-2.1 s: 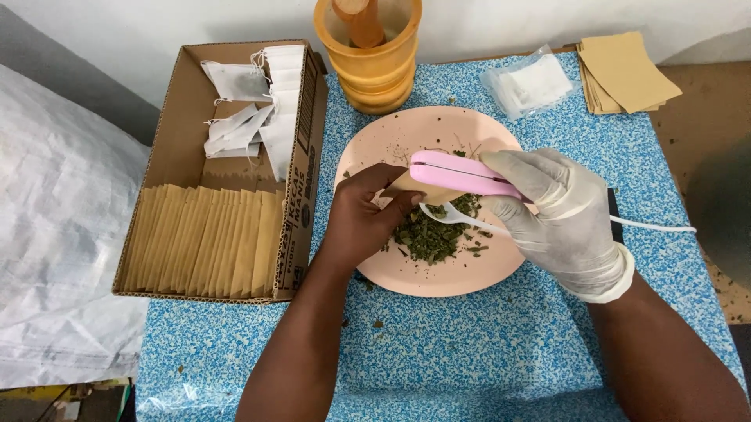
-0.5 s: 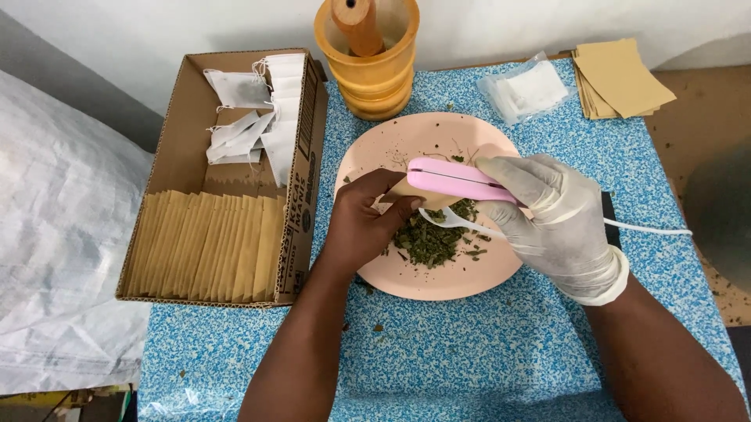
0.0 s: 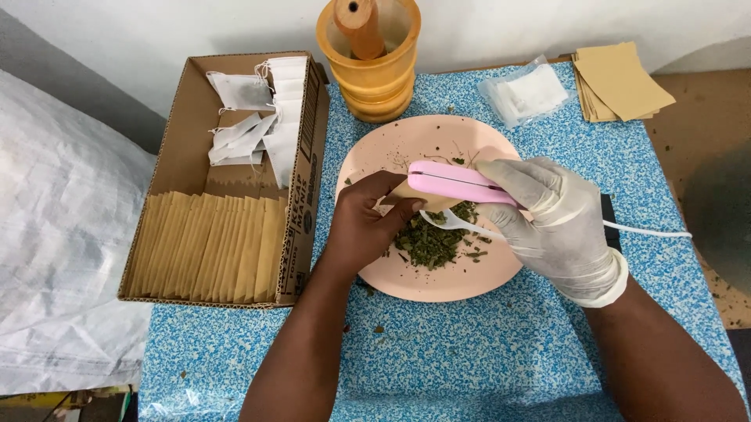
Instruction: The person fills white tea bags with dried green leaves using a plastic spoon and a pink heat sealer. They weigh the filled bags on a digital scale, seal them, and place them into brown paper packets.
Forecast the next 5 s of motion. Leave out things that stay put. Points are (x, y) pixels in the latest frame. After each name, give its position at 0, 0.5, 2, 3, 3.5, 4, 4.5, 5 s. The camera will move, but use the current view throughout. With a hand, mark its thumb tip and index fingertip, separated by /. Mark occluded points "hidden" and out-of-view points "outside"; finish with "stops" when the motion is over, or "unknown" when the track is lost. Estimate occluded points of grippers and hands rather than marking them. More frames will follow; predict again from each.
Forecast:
pink heat sealer: (488, 188) (489, 187) (488, 188) (488, 188) (487, 189) (486, 186) (608, 131) (636, 154)
brown paper packet: (424, 198) (424, 198) (424, 199) (423, 199) (423, 199) (426, 193) (398, 179) (400, 177)
left hand: (418, 202)/(419, 181) (420, 203)/(420, 180) (422, 204)/(422, 181) (422, 204)/(422, 182) (421, 204)/(421, 181) (413, 198)/(410, 200) (396, 184)/(388, 183) (398, 186)/(386, 159)
right hand: (486, 193)/(485, 163) (482, 196)/(484, 165) (485, 193)/(484, 164) (485, 195)/(483, 164) (486, 194)/(482, 165) (477, 206)/(482, 153) (601, 156)/(604, 118) (615, 167)/(630, 135)

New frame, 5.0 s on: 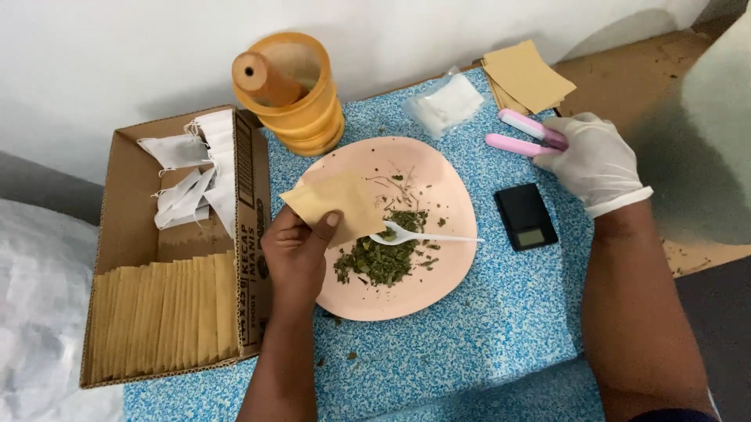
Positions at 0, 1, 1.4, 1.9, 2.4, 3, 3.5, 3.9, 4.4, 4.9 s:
pink heat sealer: (549, 141) (534, 131) stops
brown paper packet: (337, 207) (352, 209) (365, 212) (371, 215) (370, 220) (140, 299) (178, 299) (192, 306) (212, 293) (221, 298)
left hand: (335, 217)/(322, 193) (345, 220)/(331, 200) (346, 218)/(334, 204) (325, 215)/(314, 197) (329, 226)/(331, 204) (129, 338)/(113, 333) (180, 330)/(165, 332) (183, 348)/(192, 346) (191, 286)/(198, 263) (201, 267)/(212, 250)
right hand: (534, 156)/(541, 124) (393, 224)/(387, 179) (389, 225)/(392, 190) (395, 226)/(396, 187) (405, 208)/(395, 177) (419, 189)/(416, 149) stops

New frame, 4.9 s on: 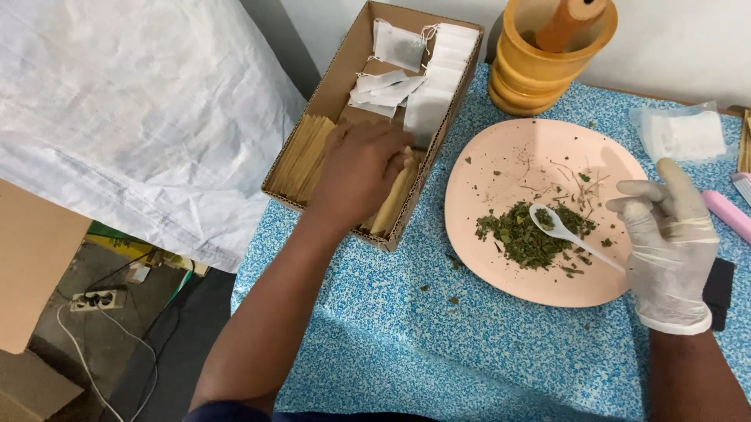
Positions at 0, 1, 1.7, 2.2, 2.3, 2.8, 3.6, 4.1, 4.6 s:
white tea bag: (425, 116) (425, 116) (425, 116) (427, 80) (420, 62) (450, 72) (575, 217) (589, 232) (578, 222)
left hand: (403, 153)/(415, 144) (394, 202)/(399, 174) (415, 109)/(423, 86) (397, 62)/(401, 62) (404, 50)/(409, 43) (428, 56)/(428, 51) (566, 193)/(579, 184) (593, 224)/(594, 201) (579, 223)/(575, 201)
right hand: (630, 202)/(662, 161) (632, 201)/(659, 162) (642, 204)/(673, 162) (642, 205)/(673, 164) (643, 204)/(673, 165) (653, 195)/(671, 157) (586, 251)/(612, 205) (588, 239)/(606, 203) (599, 242)/(621, 211)

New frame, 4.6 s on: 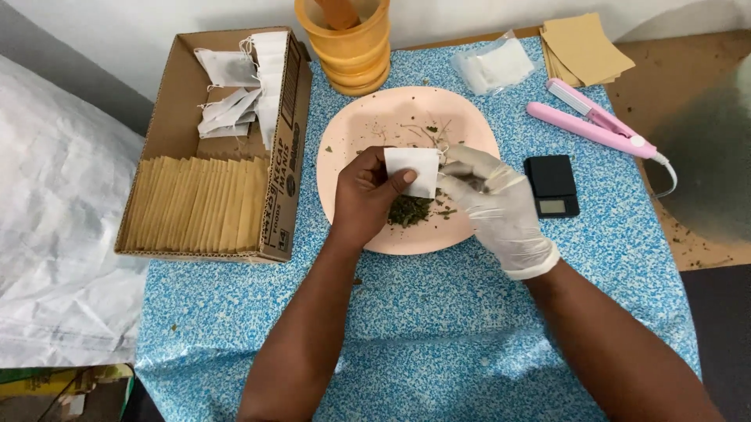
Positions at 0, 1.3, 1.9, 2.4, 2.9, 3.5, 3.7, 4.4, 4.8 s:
white tea bag: (412, 171) (395, 169) (396, 170) (394, 169) (393, 171) (416, 184) (422, 187) (431, 185) (421, 184)
left hand: (416, 172)/(408, 154) (386, 170)/(376, 157) (387, 171)/(377, 156) (386, 171)/(376, 156) (383, 170)/(374, 157) (410, 181)/(397, 171) (416, 185)/(405, 171) (425, 185)/(416, 175) (407, 174)/(404, 172)
right hand: (433, 181)/(442, 148) (578, 201)/(565, 152) (593, 157)/(586, 126) (599, 152)/(599, 124) (598, 152)/(598, 123) (452, 197)/(451, 163) (454, 190)/(457, 151) (455, 191)/(451, 163) (446, 217)/(438, 201)

